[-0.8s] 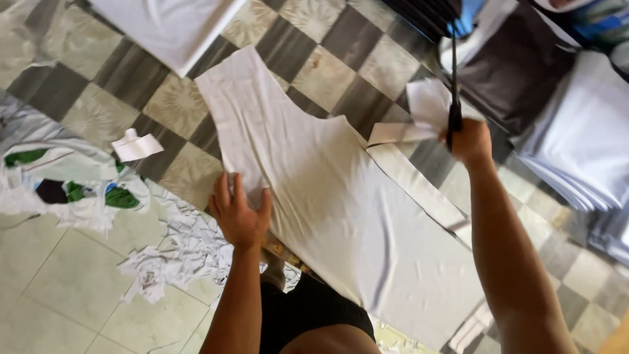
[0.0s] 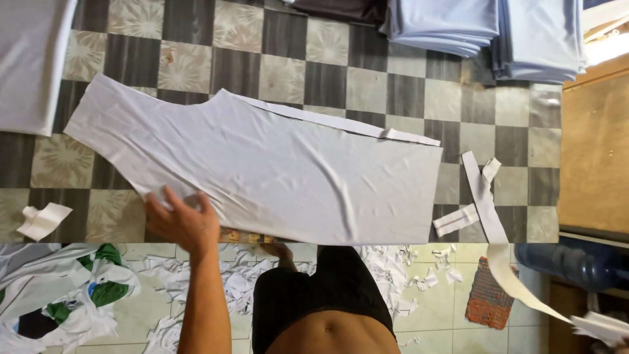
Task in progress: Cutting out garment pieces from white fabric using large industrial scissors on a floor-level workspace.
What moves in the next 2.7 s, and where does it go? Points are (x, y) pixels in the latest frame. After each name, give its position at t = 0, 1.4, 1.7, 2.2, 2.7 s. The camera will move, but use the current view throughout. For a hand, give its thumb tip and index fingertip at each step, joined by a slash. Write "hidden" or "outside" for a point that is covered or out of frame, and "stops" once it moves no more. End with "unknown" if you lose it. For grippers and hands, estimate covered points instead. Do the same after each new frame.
large black-handled scissors: hidden (425, 143) (426, 129) (278, 77) (251, 71)
white cut garment panel: (270, 167) (276, 181) (280, 178) (248, 170) (242, 167)
left hand: (198, 193)/(165, 186) (418, 244)/(423, 245) (391, 240)/(397, 234) (243, 210)/(241, 186) (238, 190)/(217, 180)
right hand: (568, 295)/(571, 305) (430, 168)/(437, 170) (430, 173)/(433, 174) (284, 112)/(283, 112) (256, 102)/(257, 100)

